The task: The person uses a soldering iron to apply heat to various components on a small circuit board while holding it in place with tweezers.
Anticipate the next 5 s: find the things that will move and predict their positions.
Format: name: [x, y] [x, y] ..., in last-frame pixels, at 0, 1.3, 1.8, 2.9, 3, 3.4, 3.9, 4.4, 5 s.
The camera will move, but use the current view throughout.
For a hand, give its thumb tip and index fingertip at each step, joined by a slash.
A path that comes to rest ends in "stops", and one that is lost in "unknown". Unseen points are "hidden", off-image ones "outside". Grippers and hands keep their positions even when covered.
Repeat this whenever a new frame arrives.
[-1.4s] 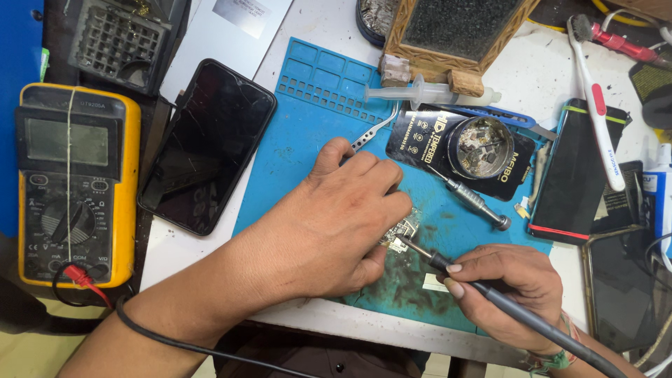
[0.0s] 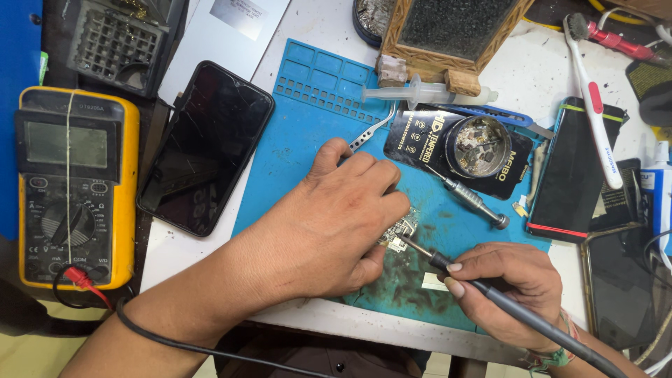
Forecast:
grey soldering iron: [498, 299] [499, 299] [499, 297] [503, 298] [503, 298] [500, 298] [502, 300] [521, 286] [497, 305]
left hand: [374, 248]/[382, 219] [375, 246]/[385, 218] [374, 246]/[385, 218] [376, 245]/[386, 219] [377, 245]/[386, 219] [376, 246]/[386, 219] [378, 252]/[390, 219] [394, 259]/[368, 212] [373, 264]/[383, 213]
right hand: [454, 280]/[457, 270] [457, 279]/[460, 271] [456, 279]/[459, 270] [462, 278]/[464, 270] [462, 278]/[465, 271] [456, 279]/[459, 270] [461, 281]/[464, 272] [482, 266]/[486, 249] [467, 284]/[469, 277]

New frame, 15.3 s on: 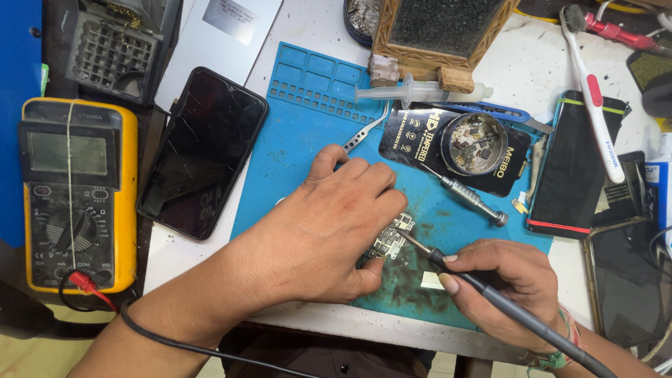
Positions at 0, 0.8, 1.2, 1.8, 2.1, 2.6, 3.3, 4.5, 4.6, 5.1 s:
grey soldering iron: [492, 296] [494, 296] [493, 297] [511, 301] [509, 300] [506, 301] [500, 302] stops
left hand: [375, 265]/[388, 212] [377, 265]/[390, 212] [377, 265]/[391, 210] [373, 258]/[413, 216] [382, 268]/[374, 212] [372, 256]/[393, 213] [374, 254]/[388, 221] stops
right hand: [448, 278]/[452, 264] [448, 278]/[452, 264] [447, 280]/[452, 264] [466, 278]/[473, 272] [465, 278]/[472, 271] [461, 278]/[467, 273] [454, 281]/[460, 274] stops

